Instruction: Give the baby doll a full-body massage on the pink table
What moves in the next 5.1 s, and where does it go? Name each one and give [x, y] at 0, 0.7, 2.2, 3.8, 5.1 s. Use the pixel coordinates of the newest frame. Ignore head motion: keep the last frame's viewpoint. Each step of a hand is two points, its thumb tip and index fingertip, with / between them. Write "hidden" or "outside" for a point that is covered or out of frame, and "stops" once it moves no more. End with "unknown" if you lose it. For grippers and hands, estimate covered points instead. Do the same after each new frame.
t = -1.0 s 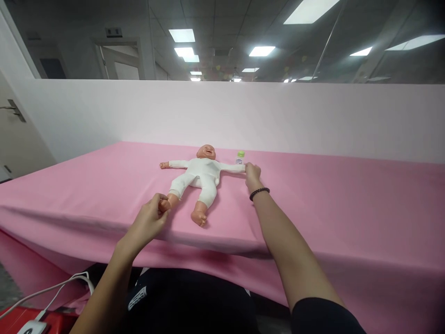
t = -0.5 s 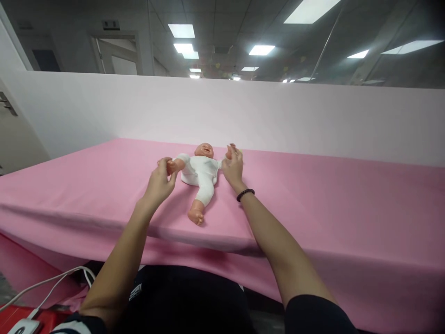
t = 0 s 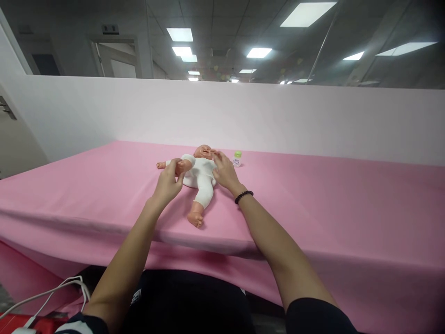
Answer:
left hand: [182, 173]/[184, 164] [162, 199]/[160, 191] [163, 200]/[160, 193] [164, 192]/[160, 187] [168, 214]/[165, 207]

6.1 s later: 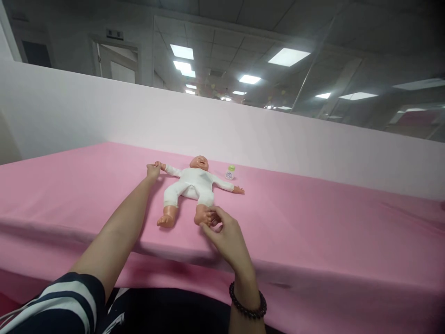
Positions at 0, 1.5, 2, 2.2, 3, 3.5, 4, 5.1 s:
right hand: [204, 223]/[205, 216] [222, 227]/[205, 214] [201, 191]/[194, 182] [204, 189]/[203, 180] [212, 206]/[196, 202] [212, 196]/[198, 193] [216, 229]/[207, 231] [218, 236]/[216, 237]

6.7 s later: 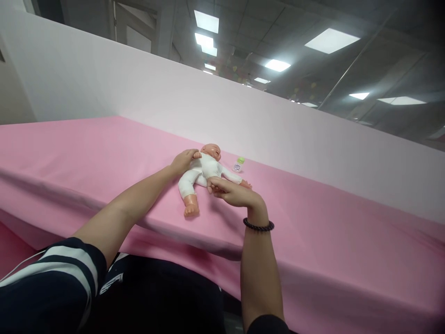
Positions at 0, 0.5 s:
right hand: [218, 195]/[214, 195] [219, 218]/[215, 218]

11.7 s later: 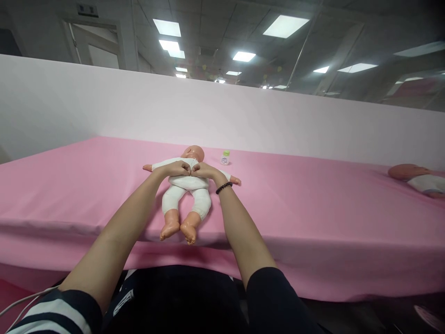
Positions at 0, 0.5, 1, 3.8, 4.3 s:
right hand: [189, 175]/[191, 174] [189, 177]/[191, 176] [187, 178]/[190, 176] [187, 169]/[190, 168] [189, 167]/[192, 165]

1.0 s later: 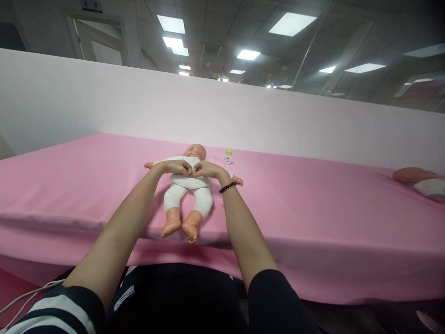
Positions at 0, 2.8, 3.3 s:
left hand: [188, 176]/[189, 177] [195, 166]/[192, 162] [195, 166]/[191, 162]
right hand: [189, 176]/[192, 175] [190, 168]/[193, 167] [191, 165]/[194, 164]

